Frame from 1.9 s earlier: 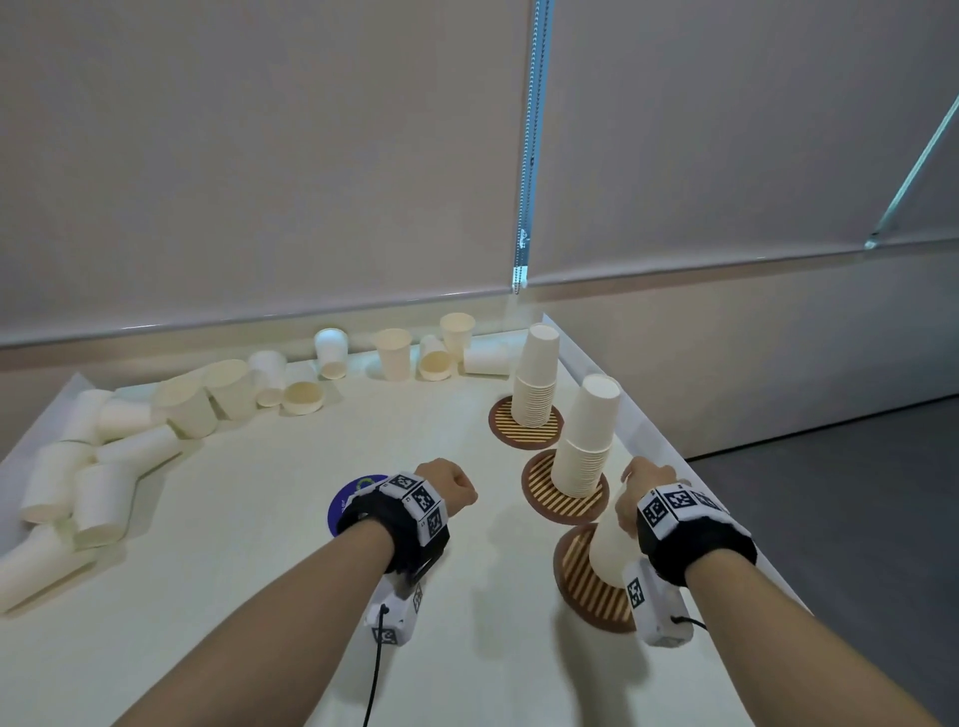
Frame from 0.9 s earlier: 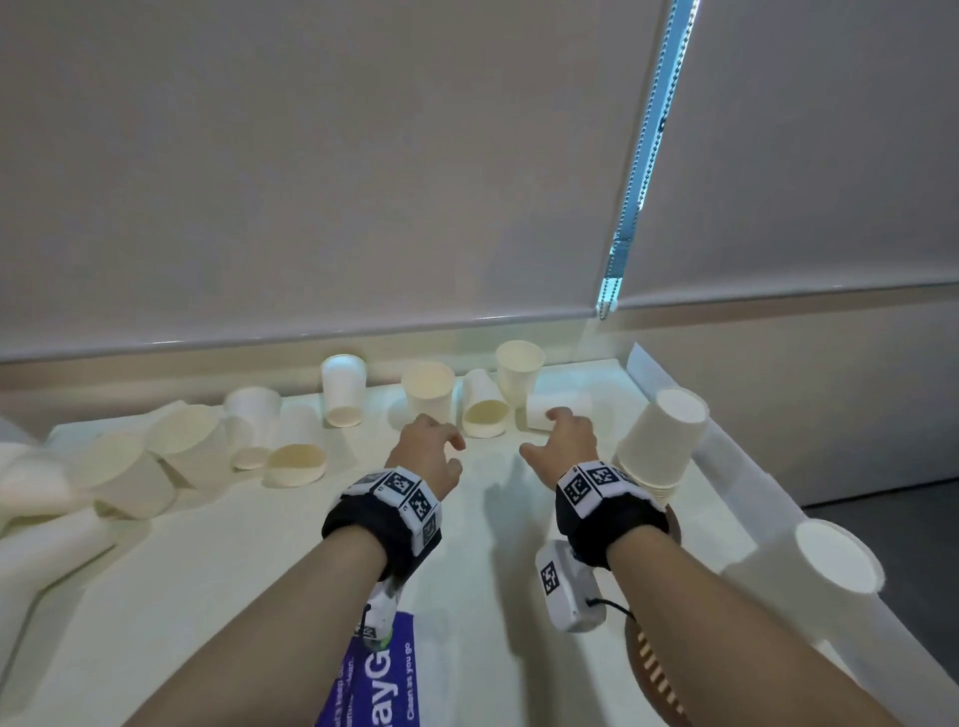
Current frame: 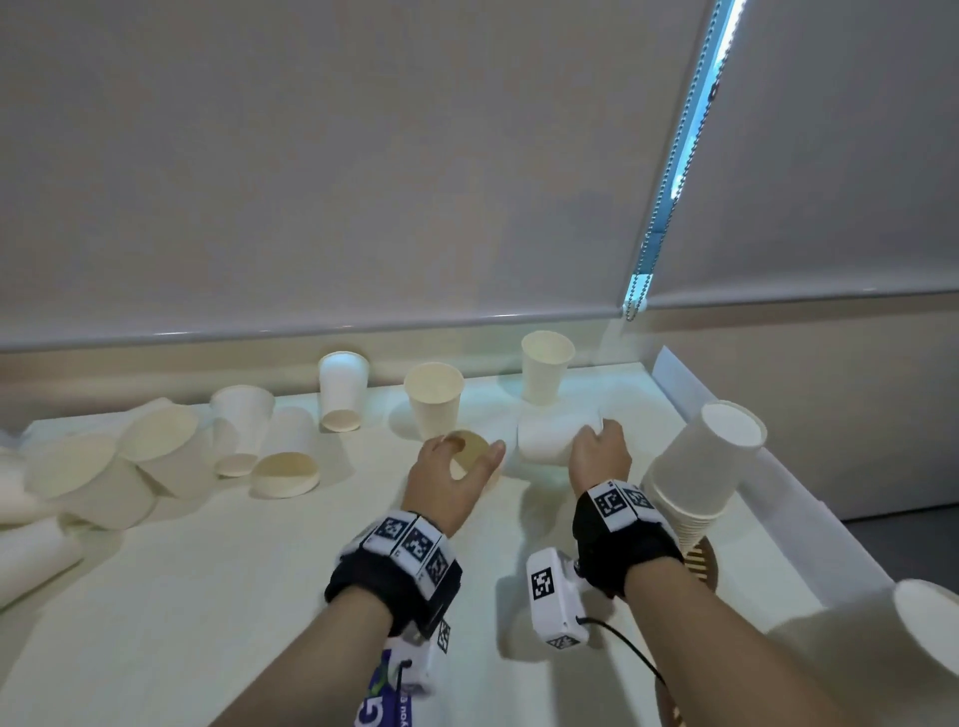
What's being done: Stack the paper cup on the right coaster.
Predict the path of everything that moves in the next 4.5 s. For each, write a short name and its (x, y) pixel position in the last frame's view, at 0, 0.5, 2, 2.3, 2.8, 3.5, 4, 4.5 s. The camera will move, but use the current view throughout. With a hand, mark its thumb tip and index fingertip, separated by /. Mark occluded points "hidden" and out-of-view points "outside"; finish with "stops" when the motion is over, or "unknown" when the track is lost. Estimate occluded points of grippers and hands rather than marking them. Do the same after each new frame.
white paper cup: (556, 439) (524, 483) (454, 449) (433, 451) (395, 455) hidden hidden hidden
white paper cup: (469, 448) (432, 498) (445, 464) (426, 433) (383, 464) (483, 641) hidden hidden
white paper cup: (545, 366) (545, 366) (489, 420) (419, 401) (399, 446) hidden hidden hidden
white paper cup: (433, 397) (433, 397) (433, 397) (439, 403) (448, 414) (517, 660) outside outside
left hand: (504, 442)/(470, 436) (461, 548)/(417, 464) (479, 486)/(449, 436) (466, 453)/(425, 407) (419, 485)/(376, 424) (545, 672)/(474, 662) outside outside
right hand: (592, 428)/(593, 423) (533, 429)/(537, 441) (494, 368)/(475, 371) (415, 374)/(401, 372) (447, 407)/(453, 411) outside/(547, 569) outside/(954, 712) outside

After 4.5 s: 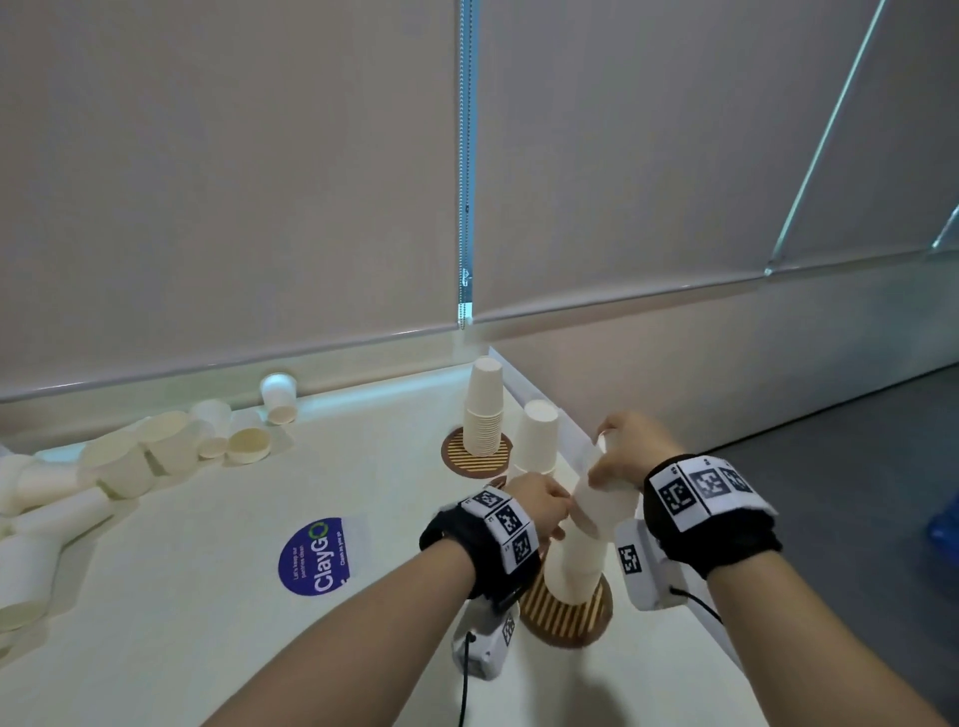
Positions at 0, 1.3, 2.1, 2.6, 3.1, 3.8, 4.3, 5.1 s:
white paper cup: (602, 498) (605, 528) stops
white paper cup: (22, 580) (22, 580) (135, 550) (201, 533) (244, 516) (354, 536) (409, 505) (395, 489)
white paper cup: outside outside outside outside outside (271, 480) (314, 466) (357, 457)
left hand: (569, 505)/(578, 508) (288, 523)/(295, 525) unknown
right hand: (594, 480)/(596, 443) (385, 505)/(383, 495) (241, 523)/(232, 526) (202, 495)/(219, 485) (270, 486)/(261, 468) (321, 477)/(321, 484) (374, 467)/(408, 460) (403, 441)/(384, 458)

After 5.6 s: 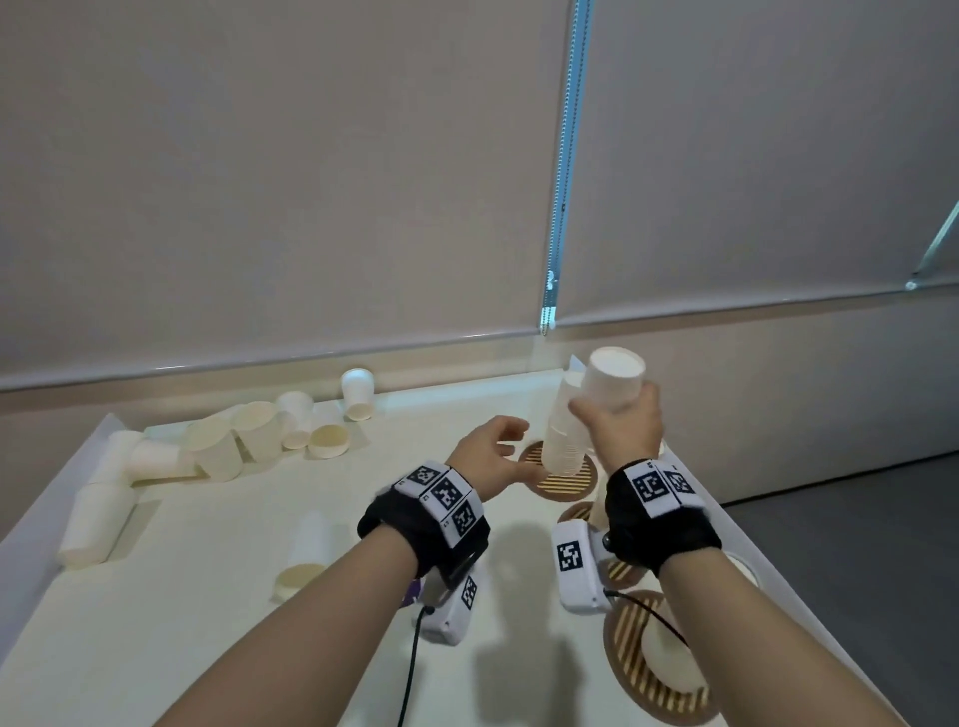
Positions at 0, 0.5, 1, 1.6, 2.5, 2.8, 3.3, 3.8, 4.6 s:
white paper cup: (611, 382) (637, 457) stops
white paper cup: (306, 559) (347, 530) (377, 509) (412, 440) (453, 392) (529, 349) (594, 356) (586, 392) (586, 392)
white paper cup: (328, 432) (328, 432) (328, 432) (331, 429) (422, 402) (498, 362) hidden hidden hidden
white paper cup: (357, 393) (357, 393) (357, 393) (357, 393) (357, 393) (357, 393) (357, 393) (367, 411) (395, 428)
left hand: (545, 474)/(527, 426) (379, 548)/(387, 518) (357, 500)/(376, 487) (330, 459)/(334, 438) (398, 374)/(436, 396) (497, 370)/(512, 381) (520, 388)/(521, 381) (355, 423)/(349, 415) (325, 393)/(315, 387)
right hand: (568, 399)/(618, 383) (596, 470)/(650, 463) (437, 534)/(467, 493) (401, 463)/(431, 439) (435, 396)/(464, 378) (507, 333)/(557, 317) (575, 359)/(607, 335) (462, 379)/(467, 353) (389, 445)/(402, 410)

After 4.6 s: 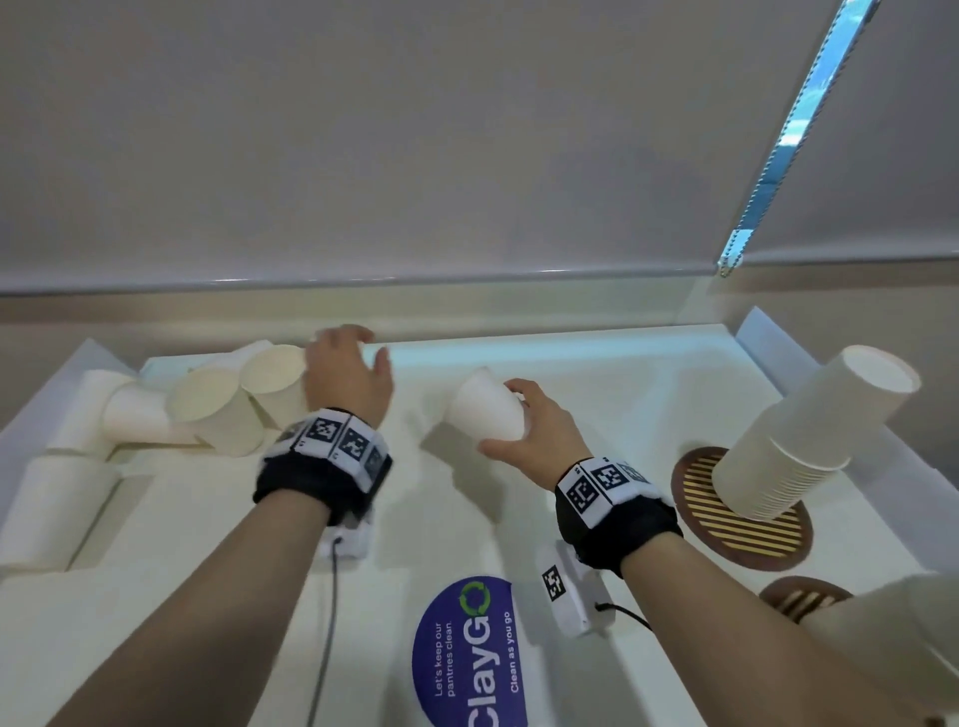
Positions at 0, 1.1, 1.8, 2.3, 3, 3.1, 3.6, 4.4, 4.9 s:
white paper cup: (487, 409) outside (841, 400) stops
white paper cup: (217, 409) (217, 409) (217, 409) (200, 379) (423, 405) (448, 402) (528, 413) (631, 569) (782, 594)
white paper cup: (335, 379) (335, 379) (335, 379) (335, 379) (335, 379) (335, 379) (431, 385) outside hidden
left hand: (381, 346)/(366, 334) (678, 357)/(703, 403) (377, 440)/(378, 442) (237, 418)/(218, 363) (352, 351)/(343, 353) (369, 364)/(338, 339) (419, 405)/(399, 386) (561, 560)/(510, 480) outside/(715, 513)
right hand: (479, 444)/(501, 385) (772, 337)/(877, 317) (759, 433)/(848, 441) (557, 445)/(565, 433) (416, 424)/(432, 380) (443, 420)/(461, 378) (521, 431)/(540, 394) (626, 610)/(640, 517) (775, 681)/(810, 529)

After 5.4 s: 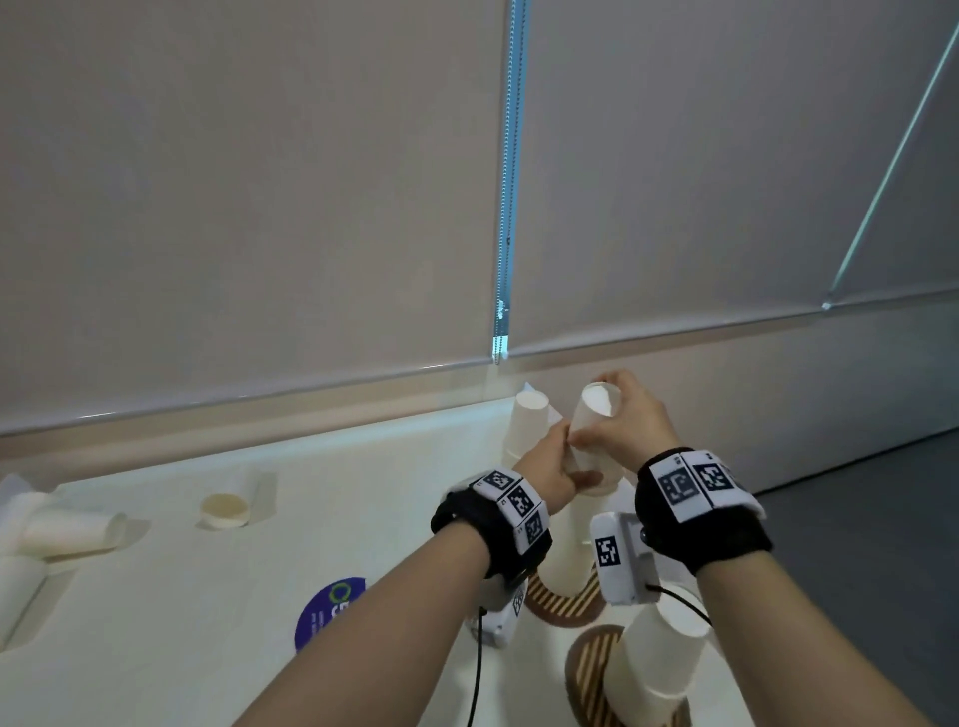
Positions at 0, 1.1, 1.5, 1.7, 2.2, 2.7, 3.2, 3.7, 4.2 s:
white paper cup: (596, 420) (579, 492) stops
white paper cup: (229, 501) (291, 462) (280, 467) (261, 473) (240, 505) (245, 515) (378, 557) (566, 662) outside
white paper cup: (15, 595) (15, 595) (15, 595) (15, 595) (10, 577) (202, 499) (366, 511) (484, 563) hidden
left hand: (604, 471)/(579, 420) (309, 505)/(321, 473) (295, 477)/(302, 466) (271, 478)/(284, 476) (48, 610)/outside (207, 504)/(211, 504) (378, 550)/(370, 490) (492, 507)/(494, 541) (626, 612)/(634, 617)
right hand: (576, 432)/(591, 385) (364, 491)/(359, 487) (341, 451)/(355, 470) (309, 466)/(311, 474) (290, 498)/(300, 510) (332, 509)/(328, 525) (435, 509)/(426, 524) (512, 507)/(530, 498) (675, 590)/(672, 548)

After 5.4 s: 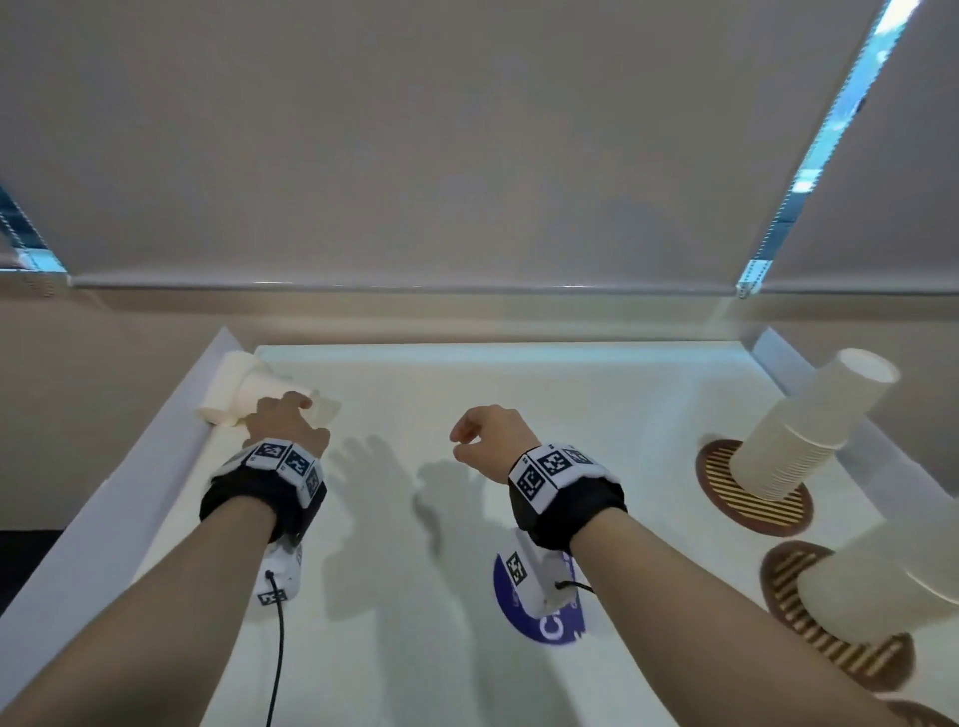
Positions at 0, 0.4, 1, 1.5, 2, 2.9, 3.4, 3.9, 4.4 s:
white paper cup: (277, 391) (292, 383) (317, 370) (331, 373) (383, 377) (443, 387) (576, 464) (833, 589) outside
white paper cup: (226, 387) (226, 387) (226, 387) (226, 387) (226, 387) (333, 371) (518, 463) (791, 581) outside
left hand: (314, 432)/(304, 408) (320, 396)/(283, 368) (344, 398)/(317, 413) (337, 360)/(307, 343) (376, 397)/(368, 376) (338, 382)/(315, 373) (497, 435)/(492, 430) (810, 567)/(728, 512) outside
right hand: (458, 448)/(450, 441) (414, 432)/(407, 427) (360, 451)/(366, 384) (342, 425)/(359, 373) (395, 379)/(426, 357) (484, 367)/(476, 372) (607, 448)/(587, 449) (847, 567)/(826, 568) outside

